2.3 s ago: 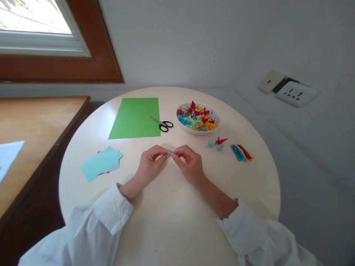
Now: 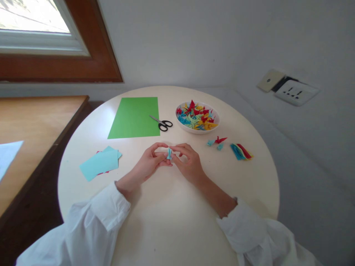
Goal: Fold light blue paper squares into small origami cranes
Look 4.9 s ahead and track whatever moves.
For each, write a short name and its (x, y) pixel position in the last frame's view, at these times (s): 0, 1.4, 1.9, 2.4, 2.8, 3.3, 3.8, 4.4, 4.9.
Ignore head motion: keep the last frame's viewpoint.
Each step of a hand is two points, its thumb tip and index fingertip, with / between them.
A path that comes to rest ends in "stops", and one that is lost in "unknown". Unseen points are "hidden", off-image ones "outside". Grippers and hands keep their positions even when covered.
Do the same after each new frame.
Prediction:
left hand: (171, 154)/(168, 148) (173, 159)/(172, 159) (174, 159)/(173, 159) (173, 157)/(172, 156) (173, 155)/(171, 154) (172, 153)/(169, 153) (170, 151)/(167, 155) (170, 152)/(168, 150) (171, 153)/(173, 150)
right hand: (173, 155)/(168, 149) (173, 158)/(173, 157) (173, 157)/(172, 157) (174, 154)/(173, 156) (173, 154)/(172, 156) (175, 153)/(173, 155) (175, 154)/(173, 153) (169, 161)/(166, 160) (173, 153)/(168, 153)

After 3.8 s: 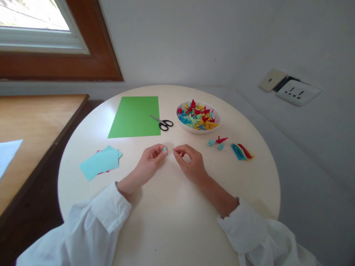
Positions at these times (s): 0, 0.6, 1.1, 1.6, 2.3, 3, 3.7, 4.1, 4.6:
light blue origami crane: (165, 149) (167, 148) (172, 149) (172, 150) (171, 150) (172, 150) (171, 152) stops
left hand: (171, 151)/(168, 155) (170, 151)/(168, 149) (172, 152)/(173, 150) (173, 153)/(174, 151) (168, 152)/(171, 152) (168, 154)/(171, 154) (167, 147)/(164, 151) (168, 147)/(165, 152) (166, 146)/(165, 156)
right hand: (175, 153)/(173, 153) (169, 161)/(166, 160) (173, 153)/(169, 153) (172, 154)/(169, 152) (171, 154)/(168, 152) (171, 154)/(170, 153) (177, 153)/(176, 158) stops

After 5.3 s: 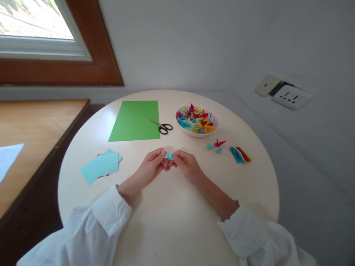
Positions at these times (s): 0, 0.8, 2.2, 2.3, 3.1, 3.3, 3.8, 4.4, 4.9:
light blue origami crane: (169, 157) (170, 157) (211, 152) (209, 154) stops
light blue paper square: (109, 163) (109, 163) (109, 163) (109, 163) (109, 163) (109, 163) (107, 163) (108, 159) (104, 147)
left hand: (168, 151)/(165, 162) (167, 152)/(164, 160) (166, 152)/(161, 159) (167, 152)/(161, 159) (165, 152)/(159, 162) (145, 154)/(143, 165) (121, 170)/(115, 155) (105, 167)/(109, 151) (100, 153)/(104, 144)
right hand: (172, 155)/(172, 164) (174, 155)/(173, 163) (216, 149)/(213, 153) (215, 151)/(212, 154) (223, 143)/(222, 147) (224, 142)/(223, 146) (218, 143)/(218, 147) (216, 143)/(215, 147) (207, 145)/(206, 147)

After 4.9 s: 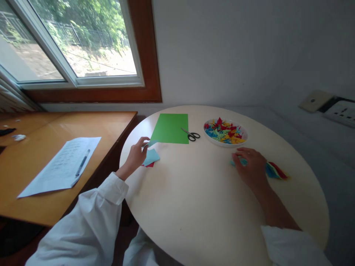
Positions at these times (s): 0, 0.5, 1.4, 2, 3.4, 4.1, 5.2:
light blue paper square: (150, 143) (191, 159) (200, 164) (200, 164) (199, 166) stops
left hand: (148, 147)/(151, 141) (190, 158)/(191, 158) (193, 169)/(195, 171) (193, 166)/(194, 164) (193, 166)/(198, 166) (193, 166)/(198, 165) (191, 167)/(201, 162)
right hand: (233, 154)/(233, 156) (205, 163)/(205, 152) (207, 167)/(205, 170) (206, 166)/(204, 164) (204, 166)/(201, 166) (203, 166)/(202, 166) (209, 167)/(206, 162)

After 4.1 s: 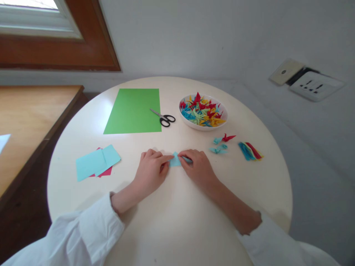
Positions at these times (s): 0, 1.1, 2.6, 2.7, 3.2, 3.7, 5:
left hand: (167, 162)/(174, 158) (165, 163)/(177, 154) (163, 166)/(179, 160) (162, 168)/(179, 163) (154, 172)/(158, 164) (170, 164)/(172, 159) (161, 172)/(176, 165)
right hand: (180, 158)/(178, 158) (186, 158)/(183, 152) (189, 172)/(183, 167) (189, 172)/(183, 167) (187, 170)/(182, 168) (186, 166)/(185, 155) (188, 170)/(179, 169)

